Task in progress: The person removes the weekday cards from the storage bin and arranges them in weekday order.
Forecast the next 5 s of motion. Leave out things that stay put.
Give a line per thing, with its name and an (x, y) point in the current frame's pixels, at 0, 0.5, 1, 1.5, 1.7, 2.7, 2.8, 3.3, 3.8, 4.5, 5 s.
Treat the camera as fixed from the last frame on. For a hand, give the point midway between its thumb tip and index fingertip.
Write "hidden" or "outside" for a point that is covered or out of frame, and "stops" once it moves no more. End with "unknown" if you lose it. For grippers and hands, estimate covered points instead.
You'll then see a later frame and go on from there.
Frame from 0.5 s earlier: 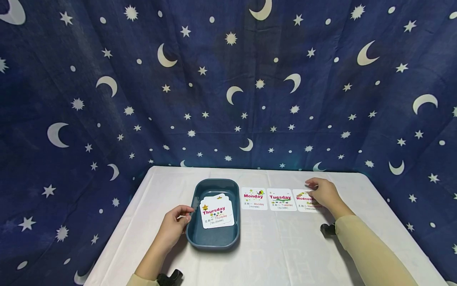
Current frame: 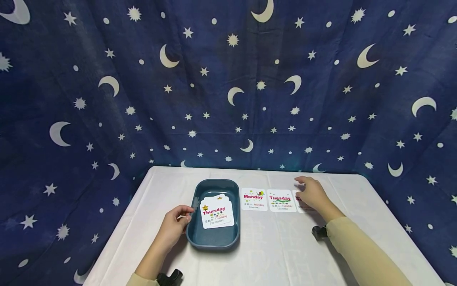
right hand: (299, 187) (279, 187) (259, 189) (239, 192) (233, 193) (210, 208) (209, 209) (209, 211) stops

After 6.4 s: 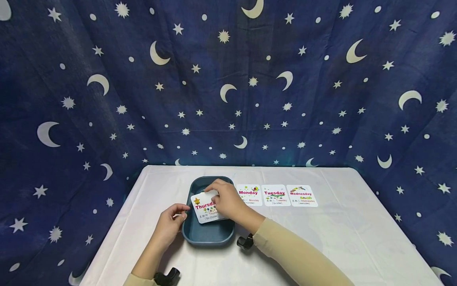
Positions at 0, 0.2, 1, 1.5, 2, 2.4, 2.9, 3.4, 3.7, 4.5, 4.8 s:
Thursday card: (209, 207) (210, 205) (226, 201) (243, 201) (255, 207) (255, 216) (253, 220) stops
right hand: (210, 195) (212, 193) (232, 189) (251, 191) (263, 197) (261, 205) (258, 209) stops

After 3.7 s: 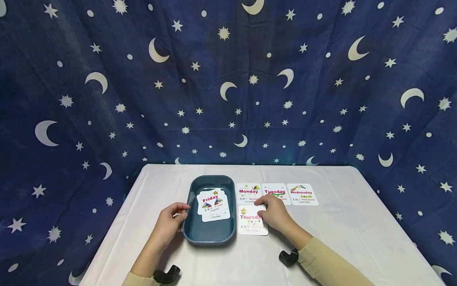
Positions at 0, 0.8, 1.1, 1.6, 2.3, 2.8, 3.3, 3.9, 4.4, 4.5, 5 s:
right hand: (258, 211) (258, 210) (258, 209) (257, 203) (248, 195) (236, 196) (223, 195) (214, 196) (206, 201) stops

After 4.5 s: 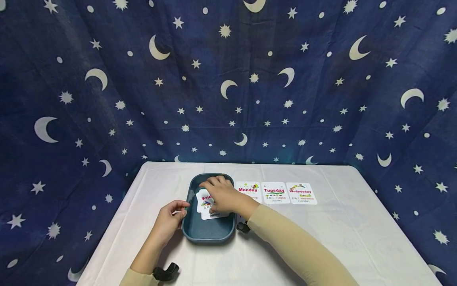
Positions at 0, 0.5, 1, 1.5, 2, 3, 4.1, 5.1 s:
Friday card: (211, 200) (211, 201) (211, 203) (210, 203) (210, 201) (212, 199) (212, 198) (234, 190)
right hand: (204, 199) (207, 200) (207, 202) (206, 202) (207, 199) (212, 193) (216, 188) (240, 179)

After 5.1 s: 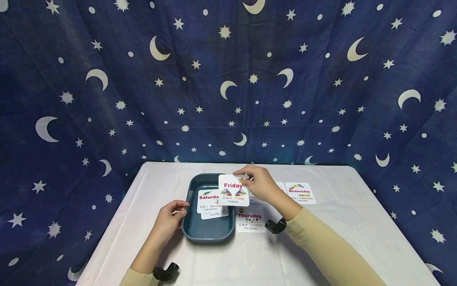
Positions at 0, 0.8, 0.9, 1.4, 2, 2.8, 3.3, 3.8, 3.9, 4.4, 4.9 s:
Friday card: (233, 190) (261, 201) (264, 203) (277, 212) (282, 217) stops
right hand: (240, 179) (268, 190) (271, 192) (284, 201) (288, 206) (286, 209) (285, 207) (286, 201) (285, 200) (276, 196) (259, 193)

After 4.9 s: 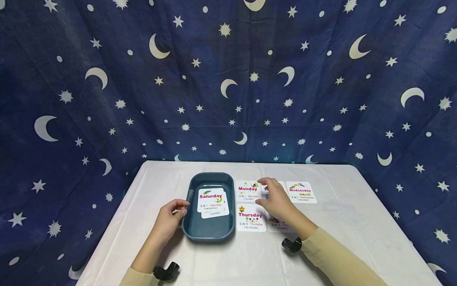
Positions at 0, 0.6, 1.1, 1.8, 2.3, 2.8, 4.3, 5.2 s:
right hand: (259, 192) (234, 191) (216, 194) (205, 197) (205, 197) (207, 199) (212, 194) (217, 194)

